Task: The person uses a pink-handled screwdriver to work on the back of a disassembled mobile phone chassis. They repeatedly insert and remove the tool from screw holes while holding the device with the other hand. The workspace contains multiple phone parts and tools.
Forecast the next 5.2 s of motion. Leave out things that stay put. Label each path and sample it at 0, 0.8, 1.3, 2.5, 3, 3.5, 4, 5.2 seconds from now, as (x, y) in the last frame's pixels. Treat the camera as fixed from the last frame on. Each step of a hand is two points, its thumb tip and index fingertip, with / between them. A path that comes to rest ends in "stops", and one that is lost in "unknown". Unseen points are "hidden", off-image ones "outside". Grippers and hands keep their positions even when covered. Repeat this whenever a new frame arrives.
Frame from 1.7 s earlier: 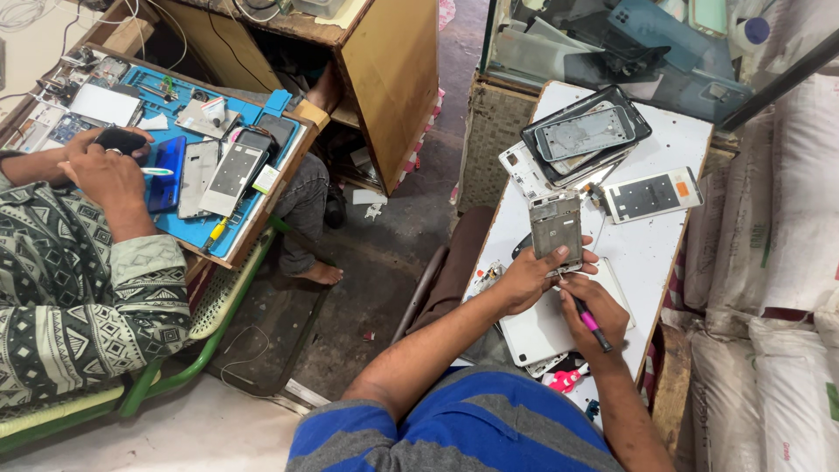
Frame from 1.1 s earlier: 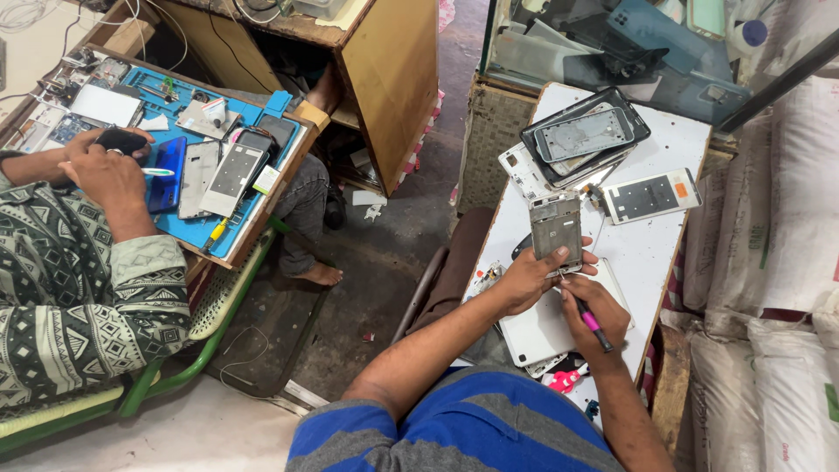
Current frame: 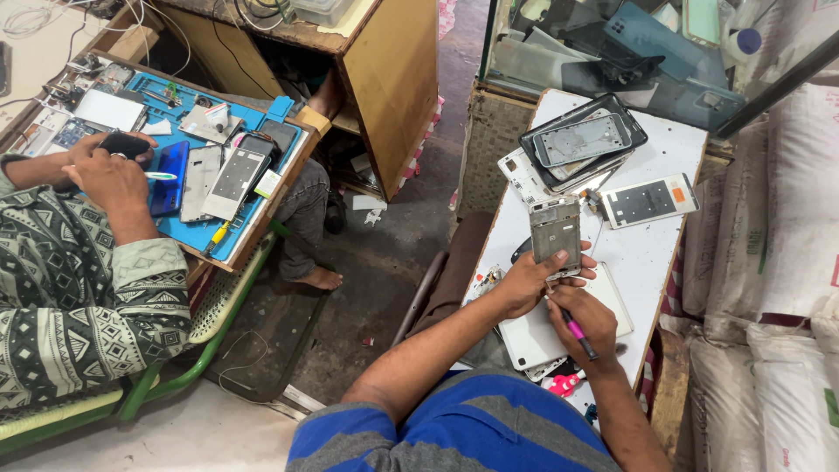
pink-handled screwdriver: (574, 329) (583, 325) (593, 326) (580, 323) stops
right hand: (551, 302)/(553, 293) (559, 295)/(561, 285) (570, 294)/(570, 285) (558, 297)/(556, 287) (559, 295)/(555, 285) (562, 292)/(558, 284) (564, 291)/(559, 281) (559, 296)/(556, 288)

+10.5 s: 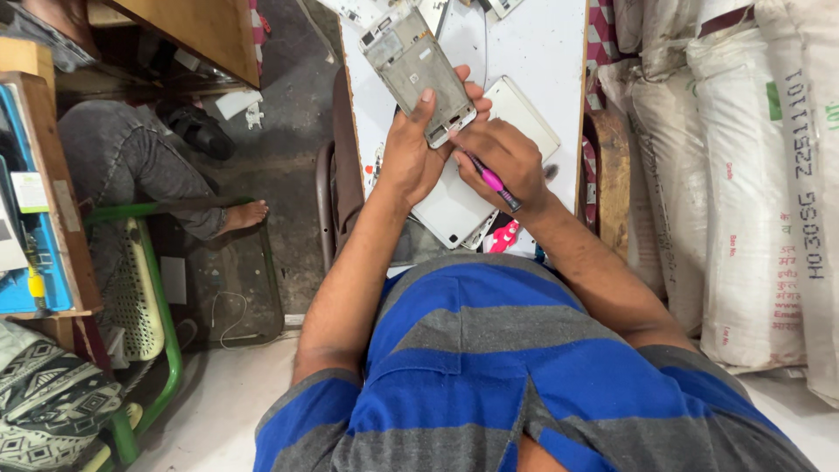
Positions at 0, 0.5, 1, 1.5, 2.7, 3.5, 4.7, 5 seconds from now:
grey metal phone chassis with white edges: (418, 76) (428, 72) (429, 97) (425, 100) (437, 82) (415, 115) (427, 89) (416, 93)
pink-handled screwdriver: (490, 178) (484, 196) (488, 208) (492, 203) (488, 202) (477, 215) (478, 205) (474, 199)
left hand: (425, 84)/(461, 66) (448, 96)/(464, 59) (433, 102)/(460, 83) (424, 96)/(456, 85) (433, 91)/(476, 79) (413, 116)/(449, 101) (418, 88)/(468, 84) (404, 90)/(458, 83)
right hand: (458, 152)/(454, 132) (454, 169)/(454, 151) (455, 181)/(450, 167) (454, 181)/(452, 169) (457, 176)/(453, 169) (441, 192)/(442, 189) (442, 178)/(439, 169) (436, 172)/(433, 162)

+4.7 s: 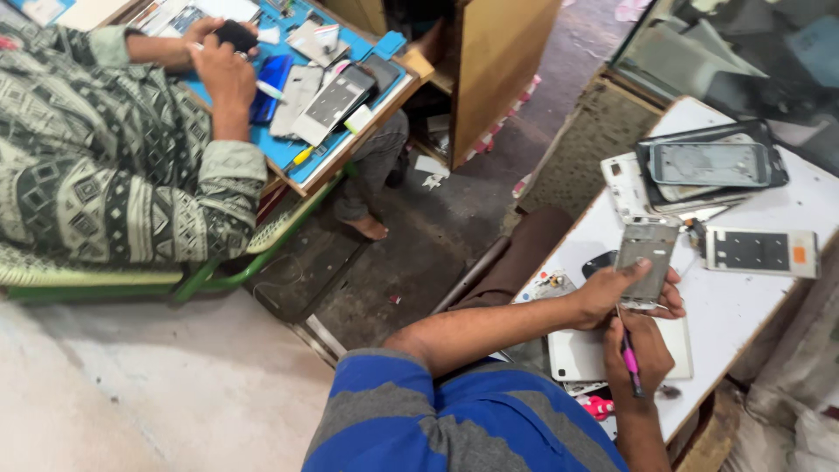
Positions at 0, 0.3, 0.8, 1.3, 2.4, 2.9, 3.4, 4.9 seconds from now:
grey metal phone chassis with white edges: (645, 264) (643, 260) (655, 250) (649, 243) (651, 248) (651, 250) (655, 251) (660, 251)
pink-handled screwdriver: (629, 358) (629, 353) (633, 346) (642, 345) (647, 350) (649, 349) (649, 351) (660, 352)
left hand: (644, 259)/(671, 284) (643, 253)/(672, 278) (653, 250)/(677, 276) (645, 240)/(677, 263) (646, 241)/(678, 267) (646, 239)/(684, 269) stops
right hand: (617, 320)/(622, 313) (615, 313)/(622, 306) (624, 310)/(636, 301) (624, 310)/(641, 298) (631, 312)/(646, 301) (624, 313)/(640, 305) (628, 314)/(640, 308) (646, 312)/(659, 308)

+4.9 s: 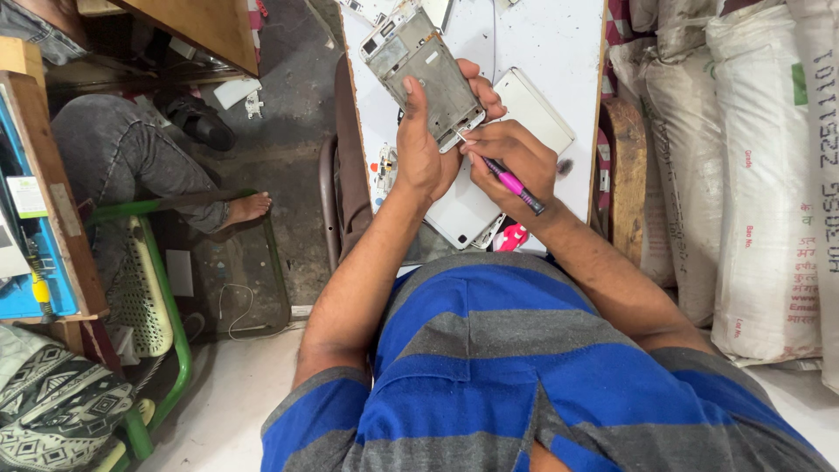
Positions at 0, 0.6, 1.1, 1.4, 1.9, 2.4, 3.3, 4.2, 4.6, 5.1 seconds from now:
grey metal phone chassis with white edges: (423, 76) (422, 78) (421, 81) (419, 83) (432, 96) (435, 98) (440, 98) stops
pink-handled screwdriver: (510, 182) (505, 184) (509, 182) (510, 182) (515, 178) (531, 176) (517, 196) (517, 193) (531, 186) (520, 193)
left hand: (399, 83)/(472, 74) (396, 86)/(468, 80) (395, 87)/(464, 83) (396, 84)/(464, 81) (406, 91)/(478, 78) (405, 95)/(480, 77) (411, 95)/(490, 82) (416, 97)/(486, 83) (423, 98)/(485, 85) (431, 95)/(487, 89)
right hand: (471, 150)/(473, 142) (466, 152)/(467, 147) (466, 154)/(467, 147) (466, 154)/(467, 147) (468, 161)/(465, 153) (488, 152)/(477, 153) (473, 181)/(470, 173) (470, 172)/(467, 166) (485, 171)/(475, 167) (473, 171)/(469, 168)

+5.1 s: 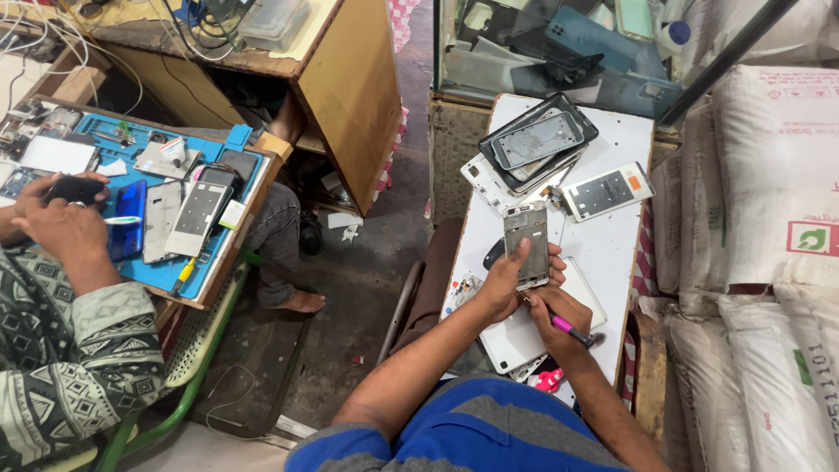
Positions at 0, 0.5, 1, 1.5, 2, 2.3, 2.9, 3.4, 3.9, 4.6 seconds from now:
grey metal phone chassis with white edges: (526, 245) (528, 245) (525, 240) (534, 234) (514, 233) (508, 239) (527, 239) (530, 239) (533, 245) (522, 242)
pink-handled screwdriver: (561, 324) (551, 331) (552, 327) (547, 329) (535, 326) (540, 329) (552, 333) (557, 331) (552, 331) (534, 329)
left hand: (522, 237)/(555, 251) (528, 238)/(556, 250) (518, 235)/(553, 247) (529, 234)/(558, 247) (513, 226)/(544, 235) (506, 230)/(538, 235) (513, 229)/(556, 240) (499, 227)/(559, 241) (503, 234)/(555, 241) (493, 228)/(546, 233)
right hand: (533, 296)/(529, 293) (528, 301)/(529, 302) (523, 298)/(525, 300) (520, 299)/(524, 305) (509, 295)/(515, 303) (511, 300)/(513, 296) (518, 306)/(524, 293) (525, 299)/(524, 295) (523, 301)/(519, 291) (508, 297)/(515, 286)

